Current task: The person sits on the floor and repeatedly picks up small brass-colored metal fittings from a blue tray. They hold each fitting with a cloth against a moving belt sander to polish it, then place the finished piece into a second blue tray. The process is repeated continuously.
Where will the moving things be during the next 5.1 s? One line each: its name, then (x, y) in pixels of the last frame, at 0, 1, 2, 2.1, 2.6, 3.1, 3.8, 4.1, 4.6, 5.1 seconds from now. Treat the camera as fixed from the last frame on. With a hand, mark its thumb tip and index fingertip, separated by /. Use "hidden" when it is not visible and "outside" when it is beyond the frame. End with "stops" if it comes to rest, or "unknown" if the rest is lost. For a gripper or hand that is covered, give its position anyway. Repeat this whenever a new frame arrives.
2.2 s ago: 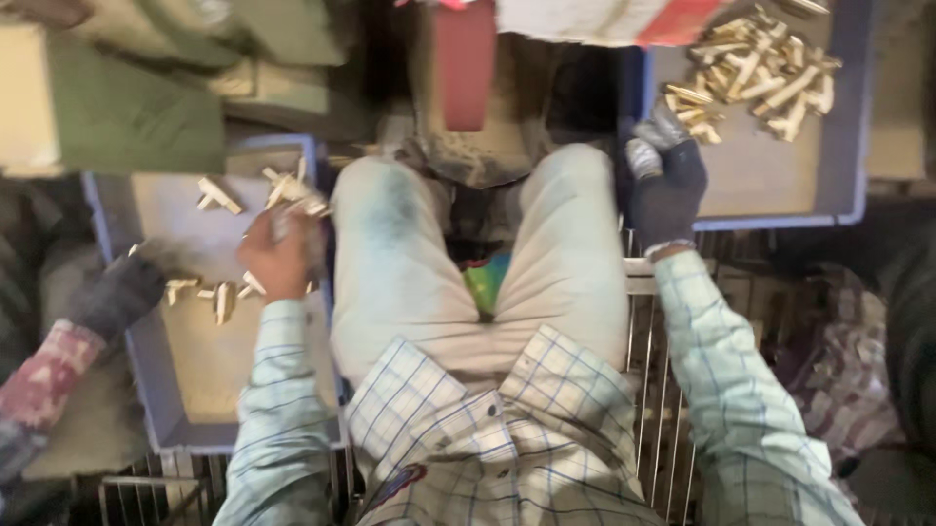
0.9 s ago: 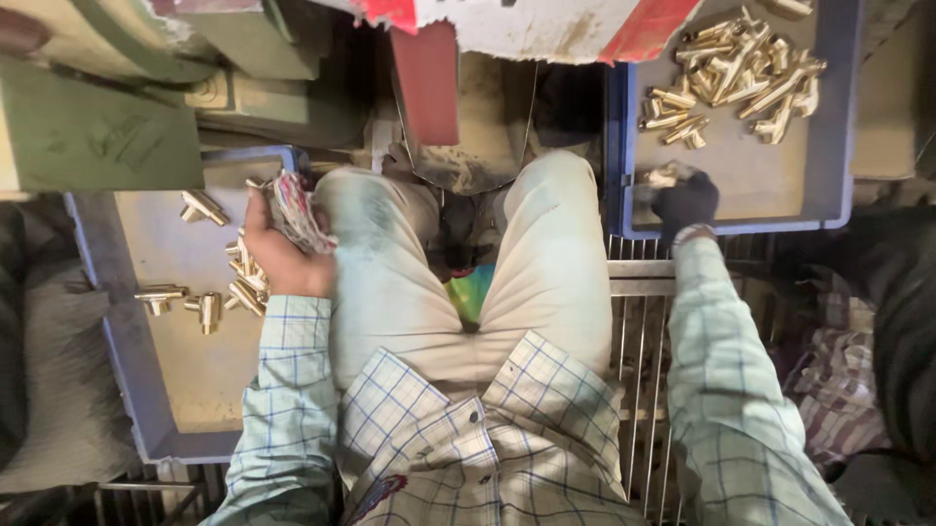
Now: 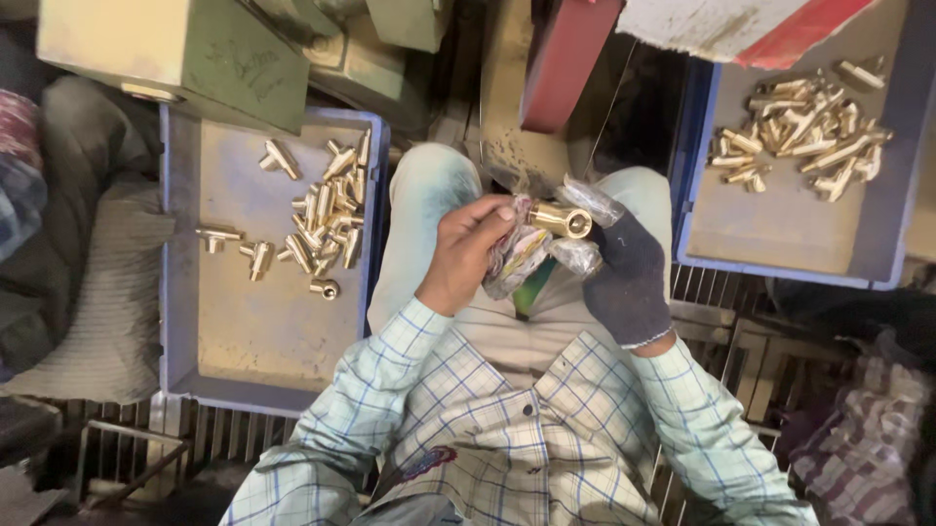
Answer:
crumpled multicolored cloth: (516, 251) (523, 176) (524, 240) (525, 229) (522, 179) (518, 177) (518, 179) (510, 220) (346, 215) (346, 234)
brass tee fitting: (560, 221) (542, 148) (565, 215) (565, 203) (549, 147) (541, 150) (551, 144) (556, 194) (337, 180) (322, 187)
left hand: (512, 212)/(529, 208) (522, 135)/(531, 143) (532, 208)/(534, 189) (527, 190)/(534, 183) (522, 136)/(527, 151) (521, 134)/(527, 149) (521, 135)/(524, 142) (550, 227)/(529, 181) (344, 193)/(334, 188) (333, 197)/(332, 216)
right hand: (551, 246)/(572, 185) (561, 143)/(564, 125) (591, 219)/(593, 175) (585, 213)/(589, 169) (551, 165)/(567, 129) (564, 140)/(573, 128) (573, 116)/(557, 149) (570, 206)/(583, 151) (727, 174)/(742, 156) (718, 162)/(766, 164)

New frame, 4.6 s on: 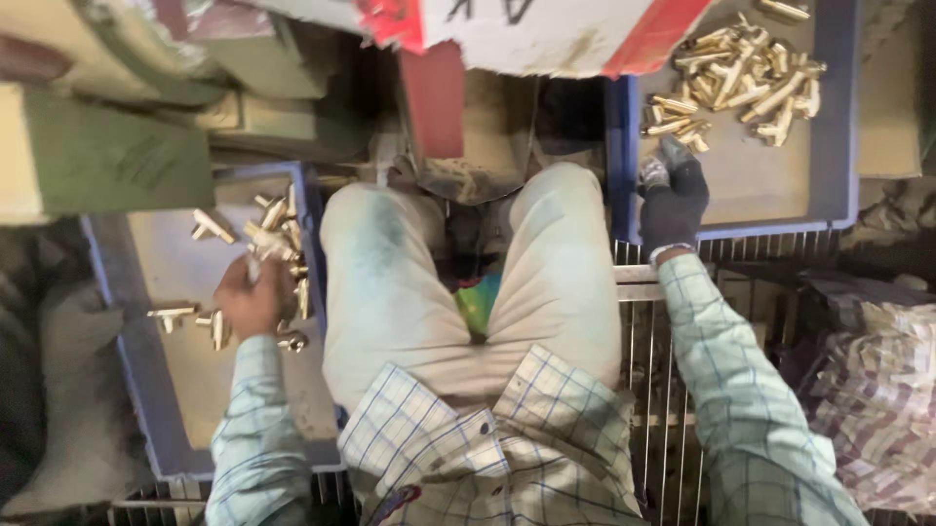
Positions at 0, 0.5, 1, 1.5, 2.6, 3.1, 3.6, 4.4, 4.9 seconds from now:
crumpled multicolored cloth: (281, 278) (287, 294) (302, 282) (397, 259) (441, 212) (440, 211) (432, 238) (437, 214) (436, 213)
brass tee fitting: (268, 240) (258, 247) (249, 250) stops
brass tee fitting: hidden hidden (664, 182) (611, 251) (433, 165) (436, 174) (431, 225) (436, 172) (428, 169)
left hand: (271, 258)/(262, 253) (264, 262)/(269, 279) (272, 253)/(281, 259) (366, 242)/(387, 226) (431, 172)/(441, 174) (431, 171)/(441, 176) (432, 207)/(435, 200) (426, 171)/(439, 178) (427, 168)/(438, 176)
right hand: (647, 161)/(660, 138) (652, 135)/(700, 127) (654, 184)/(675, 176) (609, 245)/(608, 202) (465, 176)/(466, 152) (476, 153)/(471, 163) (479, 191)/(473, 186) (462, 181)/(467, 155) (467, 170)/(471, 150)

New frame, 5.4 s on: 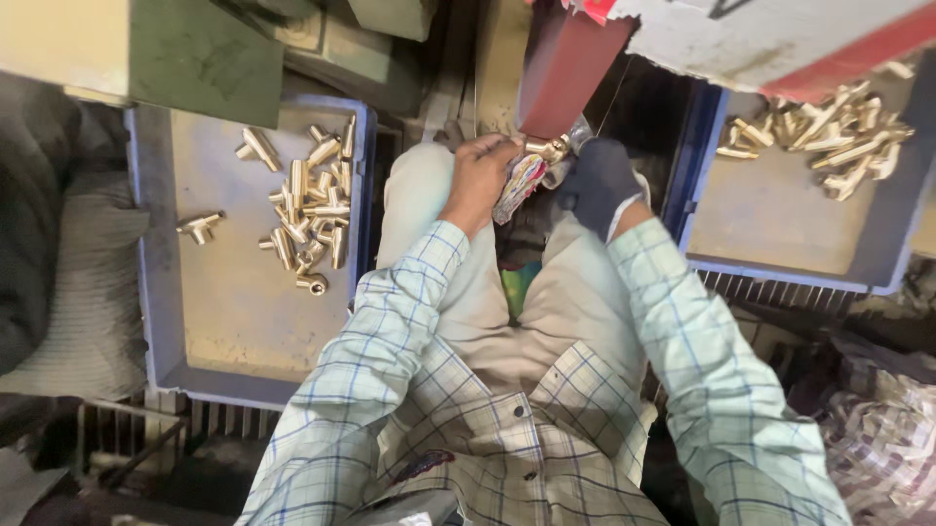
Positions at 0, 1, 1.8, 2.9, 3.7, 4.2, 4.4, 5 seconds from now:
crumpled multicolored cloth: (519, 187) (358, 222) (320, 240) (560, 293) (518, 196) (513, 190) (510, 195) (534, 271)
brass tee fitting: (547, 149) (359, 167) (318, 198) (328, 217) stops
brass tee fitting: hidden hidden hidden (605, 266) (548, 154) (542, 164) (538, 163) (583, 255)
left hand: (520, 141)/(529, 149) (358, 192)/(352, 186) (295, 203)/(304, 210) (558, 257)/(576, 244) (523, 152)/(531, 159) (513, 149)/(523, 157) (510, 152)/(520, 159) (541, 241)/(544, 218)
right hand: (564, 163)/(566, 163) (710, 169)/(731, 140) (705, 165)/(715, 149) (608, 294)/(632, 246) (557, 175)/(568, 144) (568, 167)/(563, 163) (564, 162)/(556, 164) (609, 272)/(608, 225)

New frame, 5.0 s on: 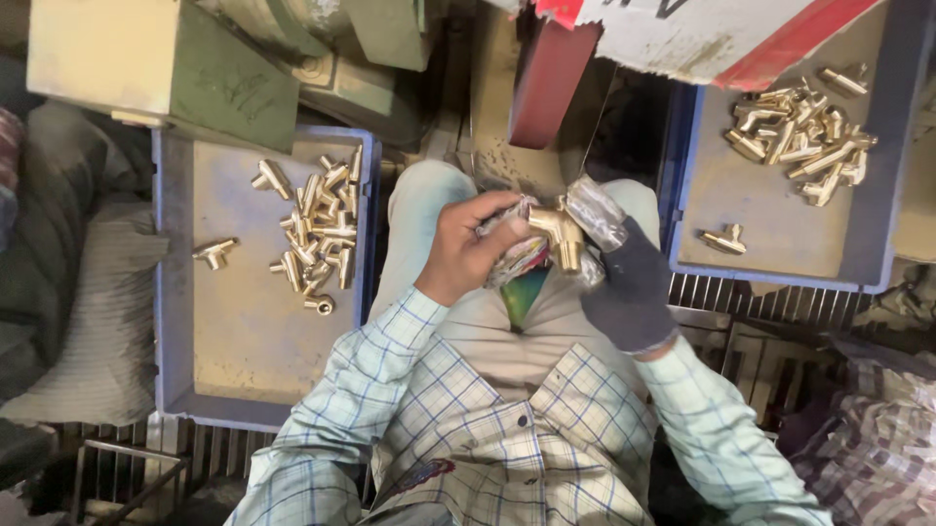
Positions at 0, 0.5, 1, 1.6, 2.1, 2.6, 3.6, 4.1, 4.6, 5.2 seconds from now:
crumpled multicolored cloth: (516, 253) (503, 194) (501, 193) (500, 193) (498, 256) (355, 230) (412, 203) (524, 286) (506, 223) (500, 197)
brass tee fitting: (559, 231) (529, 165) (526, 169) (526, 163) (540, 217) (348, 197) (331, 203) (323, 205) stops
brass tee fitting: (725, 240) (725, 240) (725, 240) (725, 240) (725, 240) (725, 240) (783, 224) (574, 240) (538, 191) (523, 178)
left hand: (520, 223)/(523, 204) (501, 155)/(512, 165) (502, 153)/(512, 160) (501, 149)/(511, 157) (539, 272)/(512, 220) (334, 199)/(344, 201) (387, 181)/(413, 174) (520, 247)/(540, 238) (508, 183)/(514, 185) (499, 157)/(508, 163)
right hand: (582, 242)/(576, 197) (536, 192)/(549, 155) (545, 157)/(553, 153) (545, 162)/(537, 159) (562, 225)/(557, 184) (700, 171)/(713, 151) (842, 230)/(790, 203) (562, 274)/(580, 214) (549, 200)/(558, 166) (540, 158)/(543, 144)

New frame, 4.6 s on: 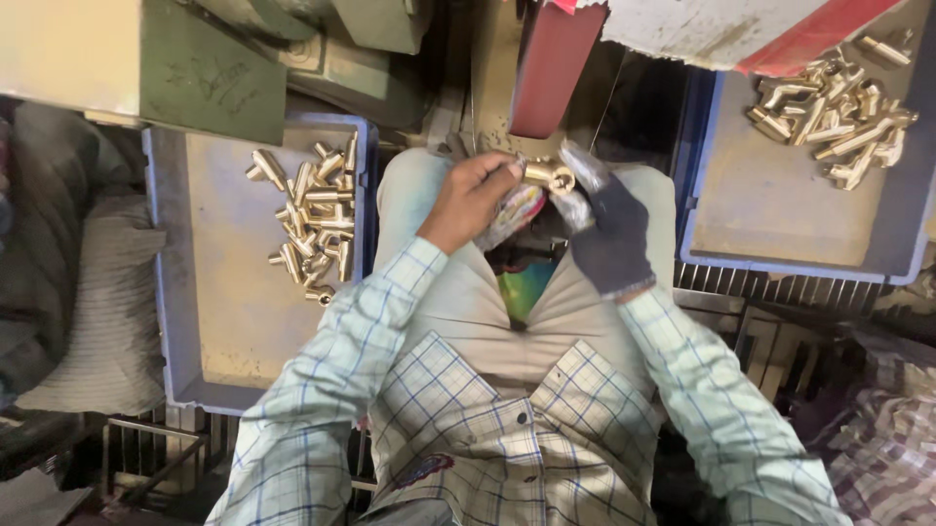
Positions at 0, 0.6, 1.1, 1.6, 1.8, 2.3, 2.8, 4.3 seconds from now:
crumpled multicolored cloth: (513, 213) (508, 184) (510, 176) (505, 250) (508, 219) (508, 182) (505, 178) (500, 263)
brass tee fitting: (548, 177) (533, 159) (539, 147) (553, 221) (548, 184) (541, 147) (530, 156) (553, 207)
left hand: (516, 171)/(523, 172) (507, 140)/(517, 147) (507, 133)/(517, 138) (503, 211)/(512, 194) (508, 174)/(521, 181) (509, 138)/(518, 149) (506, 135)/(514, 146) (499, 218)/(504, 214)
right hand: (561, 192)/(571, 155) (552, 142)/(555, 127) (558, 133)/(547, 145) (565, 245)/(566, 190) (563, 208)/(566, 157) (543, 161)/(556, 130) (552, 139)/(558, 127) (553, 228)/(567, 187)

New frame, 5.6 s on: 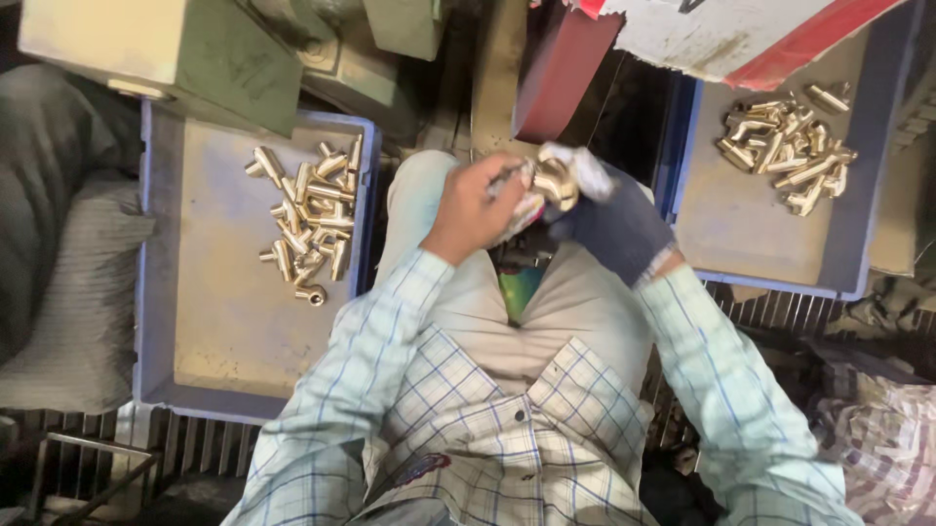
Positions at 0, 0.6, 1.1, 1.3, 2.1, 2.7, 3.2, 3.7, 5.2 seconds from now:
crumpled multicolored cloth: (521, 207) (468, 233) (288, 227) (292, 227) (379, 180) (405, 171) (414, 189) (376, 174) (478, 249)
brass tee fitting: (553, 181) (440, 232) (300, 213) hidden hidden hidden hidden hidden hidden
bunch of brass fittings: (760, 136) (760, 136) (760, 136) (760, 136) (752, 157) (702, 212) (713, 238) (741, 243) (741, 243)
brass tee fitting: hidden hidden hidden hidden hidden hidden hidden (783, 296) (526, 231)
left hand: (519, 176)/(520, 165) (432, 193)/(444, 189) (283, 190)/(292, 187) (275, 187)/(287, 183) (359, 160)/(379, 150) (383, 155)/(396, 145) (388, 178)/(397, 164) (354, 158)/(376, 138) (463, 227)/(474, 219)
right hand: (587, 160)/(552, 163) (489, 282)/(499, 217) (737, 225)/(759, 213) (752, 201)/(776, 192) (751, 116)/(768, 101) (696, 170)/(719, 165) (695, 247)/(717, 229) (752, 272)/(748, 260) (554, 263)/(559, 216)

